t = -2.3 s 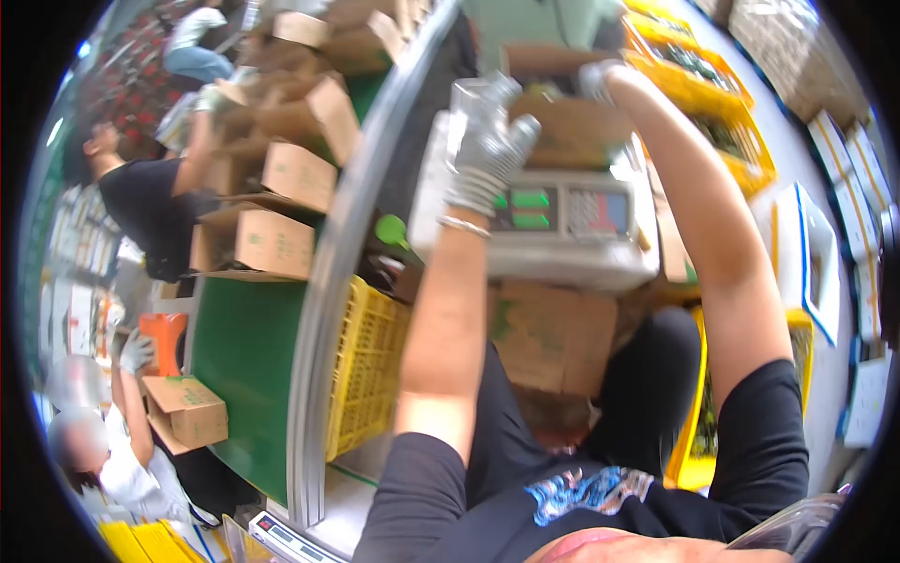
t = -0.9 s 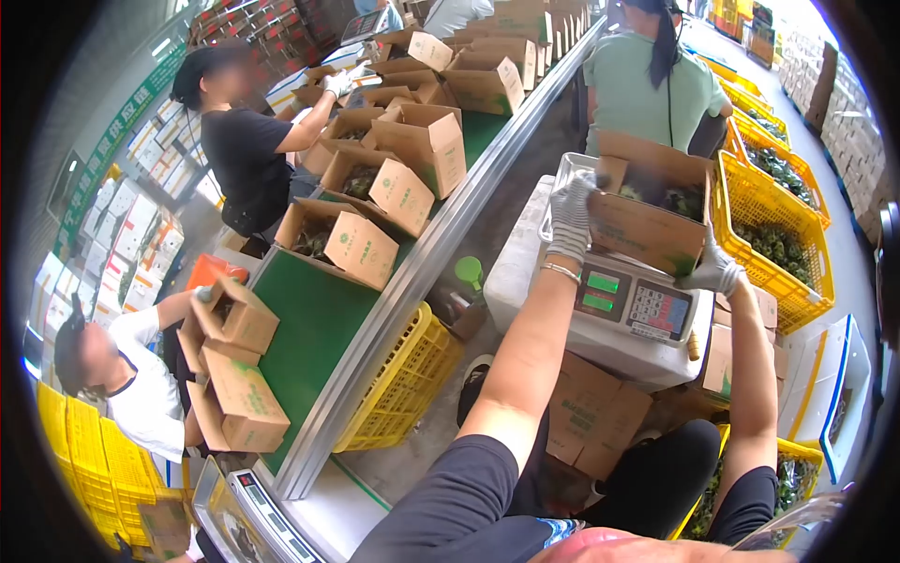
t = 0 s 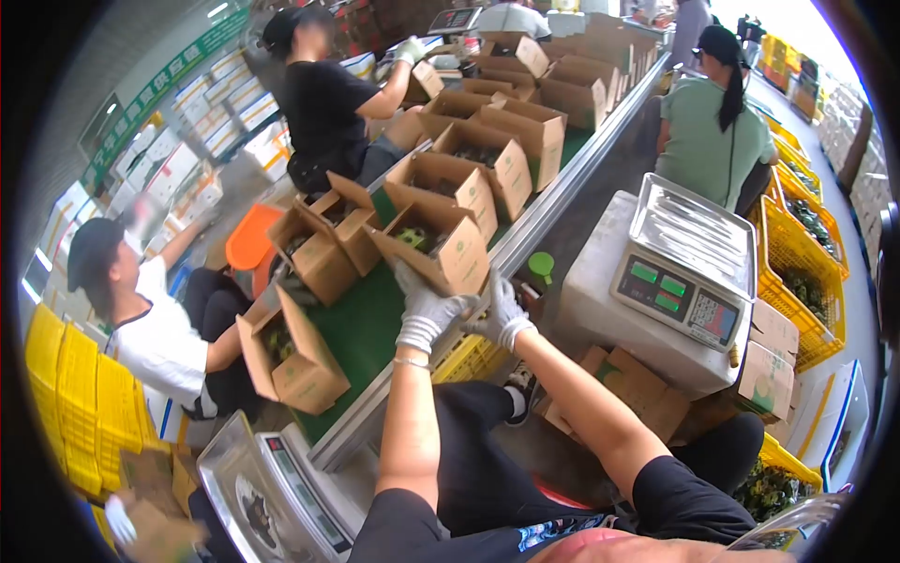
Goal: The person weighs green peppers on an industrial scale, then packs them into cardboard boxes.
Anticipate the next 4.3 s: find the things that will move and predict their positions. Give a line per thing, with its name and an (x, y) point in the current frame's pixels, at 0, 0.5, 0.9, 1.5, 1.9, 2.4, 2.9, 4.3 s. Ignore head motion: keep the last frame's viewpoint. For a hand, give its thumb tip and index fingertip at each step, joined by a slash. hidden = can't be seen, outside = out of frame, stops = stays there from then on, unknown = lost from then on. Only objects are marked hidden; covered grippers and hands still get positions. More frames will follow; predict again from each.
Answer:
open cardboard box of bagged green fruit: (433, 242) (401, 240) stops
folding cardboard box with green print: (626, 397) (630, 403) (633, 410) (637, 403) (626, 429) (613, 430) (637, 425) (663, 426)
left hand: (467, 290)/(391, 254) (456, 263)/(396, 247) (588, 421)/(568, 393) (581, 392)/(587, 377) (611, 401)/(599, 379) (611, 426)/(615, 416) (619, 437)/(623, 409) (639, 436)/(658, 398)
right hand: (464, 329)/(496, 266) (622, 424)/(656, 402) (647, 428)/(682, 423) (682, 407)/(704, 393) (659, 435)/(672, 393) (656, 431)/(668, 412) (639, 457)/(642, 440) (670, 424)/(694, 408)

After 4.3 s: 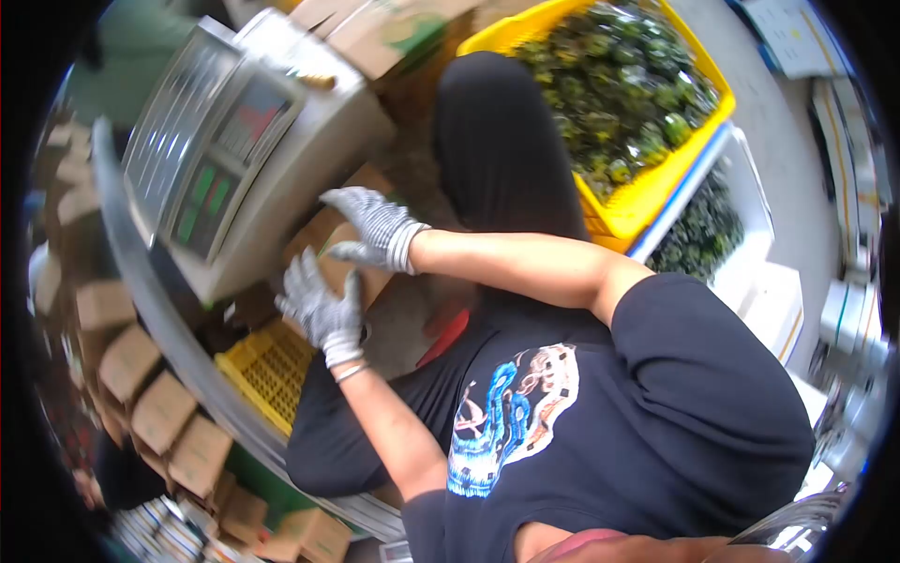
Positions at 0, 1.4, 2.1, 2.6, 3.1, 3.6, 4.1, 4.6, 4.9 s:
folding cardboard box with green print: (342, 251) (651, 129) (636, 110) (649, 132) (653, 151) (648, 129) (661, 150) (626, 114) (605, 122)
first handful of bagged green fruit: hidden hidden hidden (687, 196) (667, 130) (654, 102) hidden hidden hidden
second handful of bagged green fruit: hidden hidden hidden hidden hidden hidden (785, 194) (636, 90) (609, 97)
left hand: (356, 273)/(306, 249) (621, 95)/(616, 95) (595, 87)/(606, 85) (610, 96)/(613, 98) (612, 107)/(616, 109) (606, 96)/(610, 97) (614, 106)/(622, 108) (582, 93)/(586, 88) (577, 89)/(588, 84)
right hand: (334, 250)/(329, 195) (699, 226)/(707, 215) (700, 170)/(722, 154) (674, 202)/(685, 180) (749, 206)/(770, 162) (616, 219)/(632, 200) (807, 222)/(789, 180) (680, 172)/(702, 157) (686, 174)/(691, 164)

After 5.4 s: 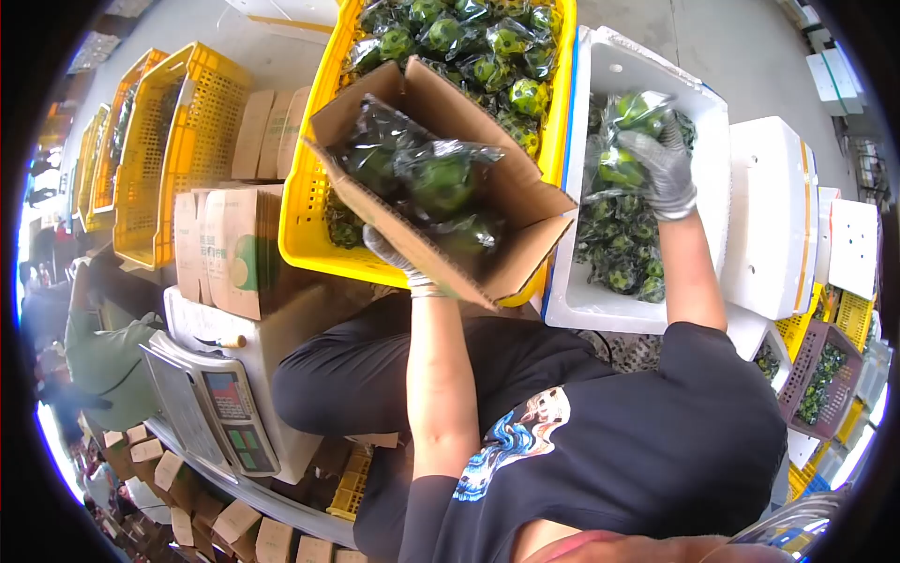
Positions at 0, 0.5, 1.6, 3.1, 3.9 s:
folding cardboard box with green print: (436, 186) (424, 187) (207, 356) (166, 436) (176, 435)
third handful of bagged green fruit: (626, 141) (458, 176) (250, 344) (145, 439) hidden
left hand: (373, 223)/(383, 191) (397, 220)/(399, 177) (230, 380)/(222, 328) (180, 514)/(174, 508) (214, 534)/(207, 526)
right hand: (624, 136)/(631, 89) (474, 204)/(438, 130) (477, 36)/(461, 27) (185, 392)/(148, 391) (442, 209)/(435, 180)

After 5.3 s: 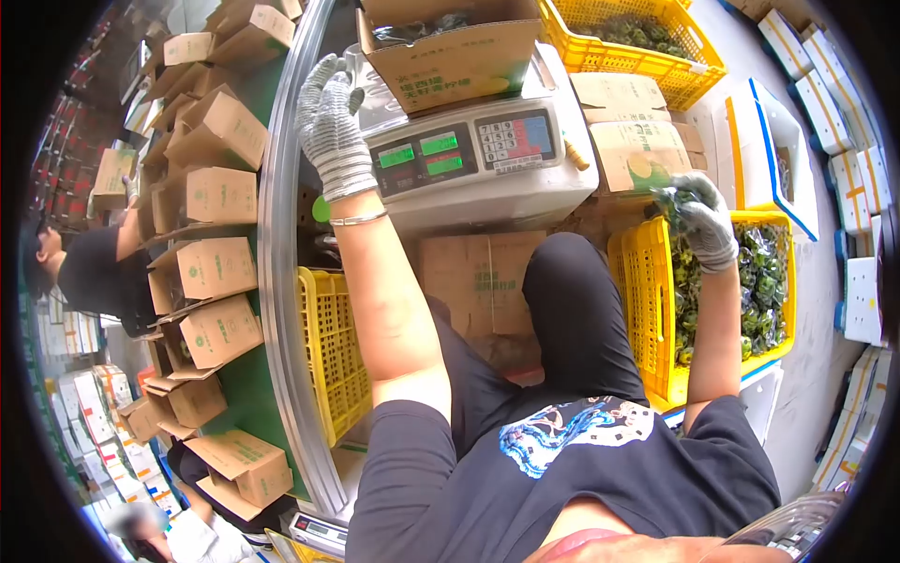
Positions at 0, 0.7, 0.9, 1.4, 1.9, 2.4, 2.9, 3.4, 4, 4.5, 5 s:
bright green fruit in clear bag: hidden hidden hidden hidden hidden outside (391, 69) (415, 68) (358, 63) (454, 250) (460, 290)
dark green fruit in clear bag: hidden hidden hidden hidden hidden hidden (670, 286) (714, 63) (451, 7) hidden hidden
left hand: (337, 75)/(332, 61) (449, 22)/(428, 9) (453, 2)/(437, 8) outside outside outside (320, 43)/(343, 29) (373, 57)/(357, 27) (349, 47)/(346, 25) (288, 83)/(292, 57) (339, 43)/(334, 25)
right hand: (689, 203)/(677, 182) (726, 423)/(724, 422) (678, 432)/(675, 430) (655, 395)/(660, 390) (667, 449)/(670, 448) (699, 419)/(706, 429) (665, 301)/(670, 282) (699, 88)/(717, 46) (487, 5)/outside (450, 262)/(457, 237) (412, 7)/outside

